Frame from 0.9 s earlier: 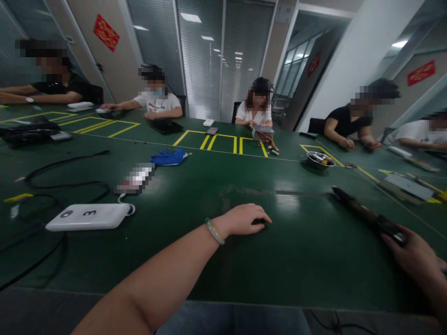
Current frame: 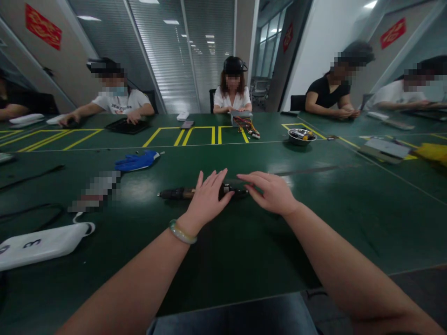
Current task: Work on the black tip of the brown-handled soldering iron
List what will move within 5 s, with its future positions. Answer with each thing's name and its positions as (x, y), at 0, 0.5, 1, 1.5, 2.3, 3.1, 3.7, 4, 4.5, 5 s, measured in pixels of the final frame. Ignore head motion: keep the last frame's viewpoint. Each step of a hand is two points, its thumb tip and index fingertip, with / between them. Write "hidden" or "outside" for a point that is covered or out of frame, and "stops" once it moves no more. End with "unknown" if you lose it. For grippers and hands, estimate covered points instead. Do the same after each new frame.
brown and black corded soldering iron: (203, 193) (200, 200) (199, 201) (194, 202) stops
left hand: (232, 193)/(229, 173) (239, 199)/(235, 192) (236, 205)/(238, 197) (232, 200)/(235, 193) (232, 201)/(234, 194) (232, 202)/(234, 195) (232, 202)/(234, 195) (232, 202)/(234, 196) stops
right hand: (249, 189)/(239, 176) (262, 201)/(267, 197) (259, 178)/(258, 176) (253, 202)/(247, 201) (241, 198)/(245, 199) stops

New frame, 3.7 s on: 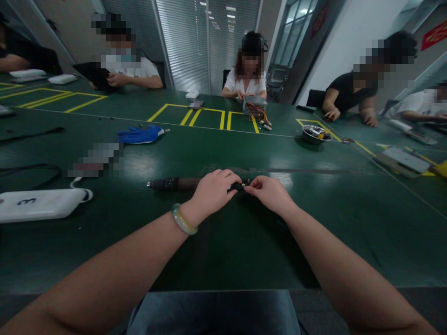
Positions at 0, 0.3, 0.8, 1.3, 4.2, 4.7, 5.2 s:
left hand: (237, 190)/(240, 183) (236, 191)/(240, 185) (237, 192)/(243, 184) (237, 192)/(242, 187) (246, 207)/(254, 207) (246, 204)/(254, 204) (247, 197)/(256, 195)

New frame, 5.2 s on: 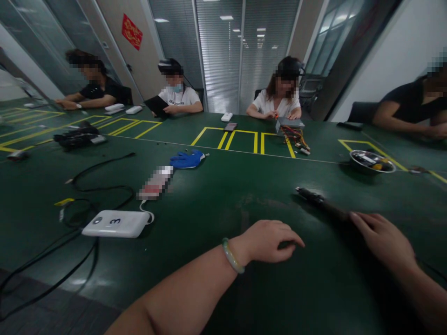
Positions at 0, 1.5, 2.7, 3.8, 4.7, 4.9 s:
brown and black corded soldering iron: hidden (250, 220) (240, 220) stops
left hand: (294, 248)/(305, 246) (279, 236)/(281, 221) (282, 233)/(285, 228) (281, 233)/(284, 228) (282, 232)/(285, 223) (280, 234)/(284, 227)

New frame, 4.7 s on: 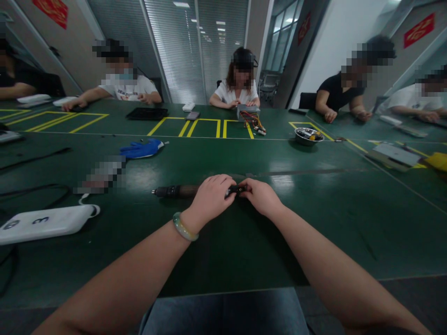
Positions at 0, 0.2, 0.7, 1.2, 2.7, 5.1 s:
left hand: (235, 193)/(237, 186) (235, 197)/(238, 190) (235, 196)/(241, 190) (235, 196)/(239, 191) (235, 195)/(239, 192) (241, 213)/(250, 213)
right hand: (243, 194)/(240, 187) (243, 195)/(242, 188) (247, 197)/(246, 195) (246, 194)/(245, 193) (243, 194)/(239, 187) unknown

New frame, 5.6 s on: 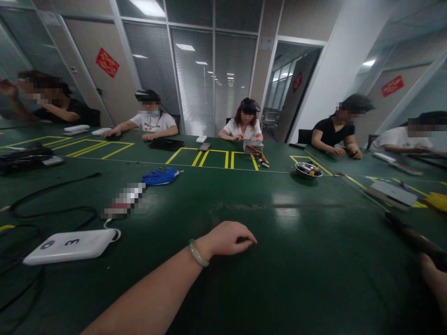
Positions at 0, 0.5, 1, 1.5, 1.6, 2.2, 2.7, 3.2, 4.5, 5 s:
brown and black corded soldering iron: hidden (374, 231) (225, 216) (210, 221) (210, 221) (209, 221) (208, 220) (209, 220) (209, 230) (205, 235)
left hand: (252, 245)/(258, 244) (254, 245)/(260, 244) (247, 224)/(252, 207) (243, 219)/(239, 208) (243, 224)/(238, 213) (239, 226)/(241, 214) (240, 225)/(240, 212) (236, 227)/(241, 212) (245, 234)/(248, 219) (246, 239)/(244, 229)

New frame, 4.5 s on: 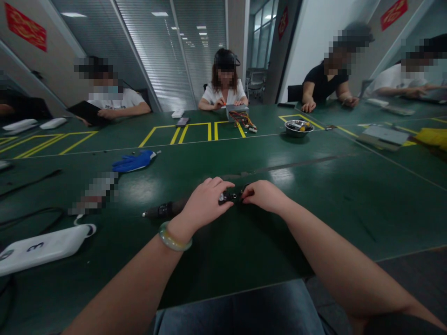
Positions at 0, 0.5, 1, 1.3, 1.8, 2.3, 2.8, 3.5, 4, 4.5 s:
brown and black corded soldering iron: (193, 205) (189, 211) (200, 199) stops
left hand: (232, 202)/(233, 186) (234, 206)/(231, 197) (236, 203)/(237, 194) stops
right hand: (245, 202)/(243, 200) (251, 205)/(246, 203) (252, 201)/(251, 199) (250, 193)/(250, 193) (247, 196)/(245, 195) stops

